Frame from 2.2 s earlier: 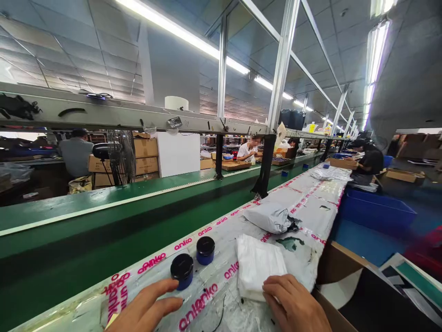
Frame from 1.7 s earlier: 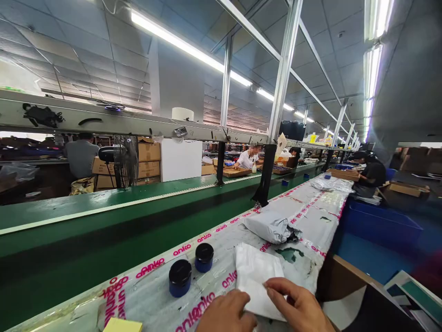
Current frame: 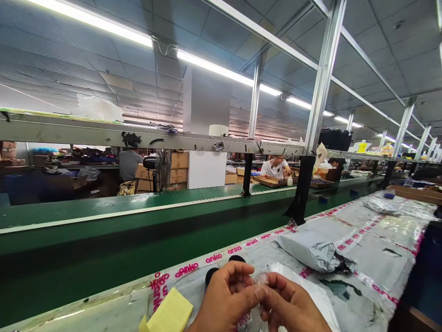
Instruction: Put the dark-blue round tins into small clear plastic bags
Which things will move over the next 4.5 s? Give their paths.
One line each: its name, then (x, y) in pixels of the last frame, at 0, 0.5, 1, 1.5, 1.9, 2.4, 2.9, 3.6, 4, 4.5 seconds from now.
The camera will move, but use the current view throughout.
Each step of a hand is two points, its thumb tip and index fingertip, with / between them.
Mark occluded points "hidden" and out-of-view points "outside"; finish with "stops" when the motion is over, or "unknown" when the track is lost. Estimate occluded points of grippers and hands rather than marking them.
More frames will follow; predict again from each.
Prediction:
dark-blue round tin: (211, 277) (211, 277) (211, 277) (211, 277) (211, 277) (211, 277) (214, 291) (212, 279) (214, 280) (215, 285)
small clear plastic bag: (256, 304) (245, 299) (233, 261) (230, 248) (222, 257) (220, 271) (219, 278) (214, 271) (215, 271) (215, 285)
left hand: (262, 281)/(252, 279) (237, 272)/(233, 276) (208, 263)/(216, 260) (208, 257)/(214, 252) (198, 266)/(207, 263) (193, 284)/(204, 278) (191, 290)/(202, 290) (193, 295)/(203, 290) (198, 294)/(205, 290) (199, 279)/(203, 272)
right hand: (259, 283)/(257, 289) (254, 274)/(258, 285) (244, 268)/(243, 268) (231, 259)/(226, 259) (231, 267)/(223, 279) (235, 287)/(227, 294) (237, 296)/(226, 302) (228, 289)/(221, 293) (226, 278)/(224, 278) (231, 262)/(225, 257)

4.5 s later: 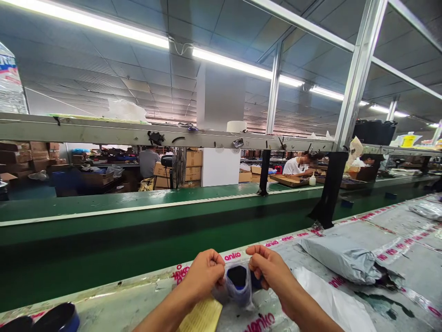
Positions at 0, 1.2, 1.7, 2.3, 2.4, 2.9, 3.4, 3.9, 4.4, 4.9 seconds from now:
dark-blue round tin: (238, 283) (235, 283) (236, 288) (295, 249) (298, 247) stops
small clear plastic bag: (236, 283) (233, 286) (237, 285) (298, 246) (301, 243) stops
small clear plastic bag: hidden hidden hidden hidden hidden (342, 314) (342, 314) (338, 310) (347, 318) (388, 311)
left hand: (220, 276)/(224, 269) (223, 277)/(223, 274) (231, 256)/(230, 266) (247, 267)/(247, 275) (250, 269)/(251, 276) (294, 320)/(299, 314) outside/(300, 325) outside/(322, 323) (307, 325)/(309, 326) outside/(311, 328)
right hand: (253, 261)/(246, 256) (243, 305)/(231, 259) (236, 269)/(235, 280) (290, 232)/(292, 229) (302, 233)/(303, 235) (324, 286)/(336, 304) outside (331, 329)/outside (351, 316)/outside (420, 291)/(412, 291)

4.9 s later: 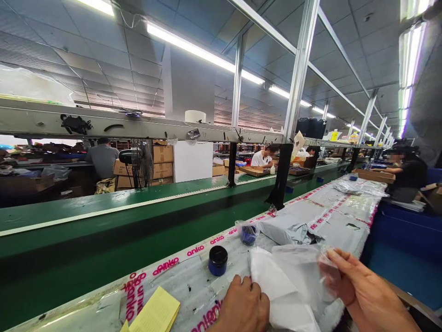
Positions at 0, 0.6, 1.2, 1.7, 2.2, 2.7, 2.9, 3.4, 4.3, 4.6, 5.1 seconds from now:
small clear plastic bag: (304, 277) (384, 264) (316, 277) (309, 280) (263, 282) (229, 282) (225, 283) (229, 266) (226, 251) (222, 245) (223, 239)
left hand: (264, 305)/(260, 303) (254, 304)/(253, 303) (203, 288)/(207, 285) (227, 297)/(230, 269) (252, 273)/(243, 269) (235, 259)/(227, 261) (232, 255)/(224, 259) (218, 250)/(215, 256) (207, 240)/(209, 244) (207, 246)/(210, 247) (207, 246)/(211, 247)
right hand: (325, 254)/(323, 254) (393, 236)/(411, 238) (311, 242)/(312, 244) (300, 249)/(300, 252) (256, 245)/(256, 244) (233, 246)/(235, 244) (230, 246)/(233, 243) (236, 239)/(235, 235) (234, 237)/(232, 238) (231, 233)/(228, 232) (229, 235)/(227, 236)

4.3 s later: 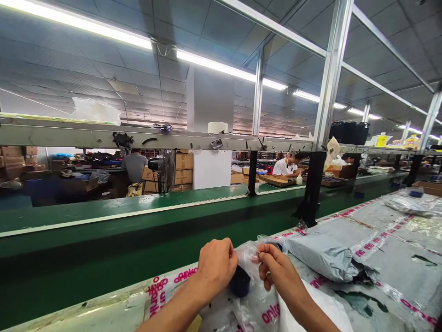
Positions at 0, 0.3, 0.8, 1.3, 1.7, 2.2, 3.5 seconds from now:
dark-blue round tin: (240, 281) (240, 281) (240, 281) (240, 281) (240, 281) (234, 279) (232, 264)
small clear plastic bag: (251, 267) (247, 260) (247, 253) (240, 242) (243, 255) (242, 267) (238, 257)
left hand: (229, 252)/(231, 256) (229, 258)/(232, 259) (229, 257)/(234, 260) (227, 249)/(230, 249) (223, 270)/(229, 270) (225, 286)/(228, 289) (228, 276)/(232, 276)
right hand: (259, 252)/(257, 253) (256, 248)/(252, 246) (253, 249)/(251, 250) (249, 246)/(247, 246) (256, 269)/(251, 271) (261, 290)/(254, 294) (248, 278)/(247, 281)

